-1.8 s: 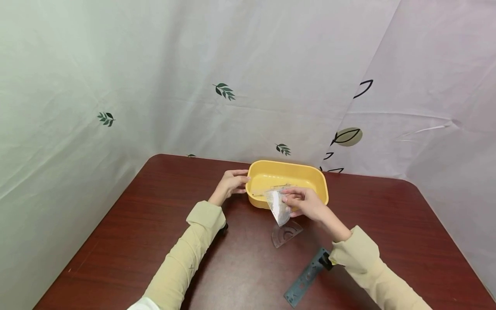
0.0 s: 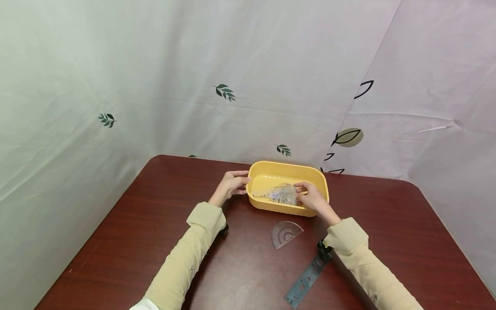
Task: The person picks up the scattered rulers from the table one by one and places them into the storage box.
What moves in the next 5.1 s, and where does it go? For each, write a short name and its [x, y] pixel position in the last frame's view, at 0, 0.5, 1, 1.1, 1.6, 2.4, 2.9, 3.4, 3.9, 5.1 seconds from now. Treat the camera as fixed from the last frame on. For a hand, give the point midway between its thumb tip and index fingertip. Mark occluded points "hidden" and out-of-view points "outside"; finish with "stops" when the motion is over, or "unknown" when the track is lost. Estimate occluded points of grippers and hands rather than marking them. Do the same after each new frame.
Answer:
blue straight stencil ruler: [308, 279] [308, 279] [308, 279] [308, 279] [308, 279] [308, 279] [308, 279] [309, 279] [312, 279] [303, 261]
right hand: [293, 193] [293, 190] [293, 188] [294, 189] [305, 203] [315, 253] [319, 262] [320, 263] [320, 261] [323, 241]

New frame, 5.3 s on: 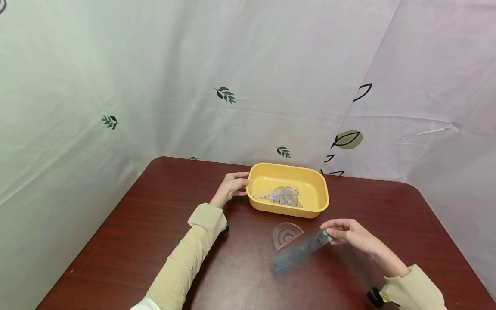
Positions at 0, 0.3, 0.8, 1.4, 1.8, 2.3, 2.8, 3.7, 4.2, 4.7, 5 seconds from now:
blue straight stencil ruler: [303, 251] [297, 234] [291, 200] [285, 196] [282, 198] stops
right hand: [321, 234] [318, 220] [314, 194] [305, 189] [301, 192] [299, 194] [300, 189] [295, 201] [288, 216] [281, 229] [281, 236]

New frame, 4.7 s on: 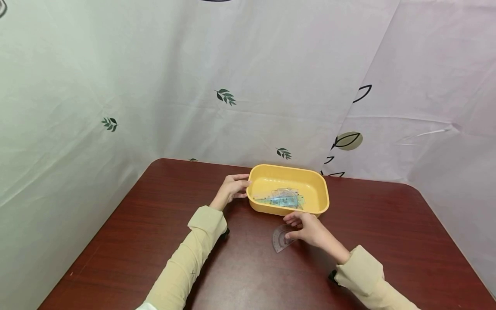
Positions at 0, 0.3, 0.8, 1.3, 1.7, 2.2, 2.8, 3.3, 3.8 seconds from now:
clear semicircular protractor: [285, 238] [284, 237] [284, 238] [285, 238] [286, 243] [286, 224] [288, 192] [286, 196] [285, 198]
right hand: [282, 231] [282, 238] [283, 240] [286, 242] [289, 237] [292, 219] [298, 191] [295, 194] [296, 196]

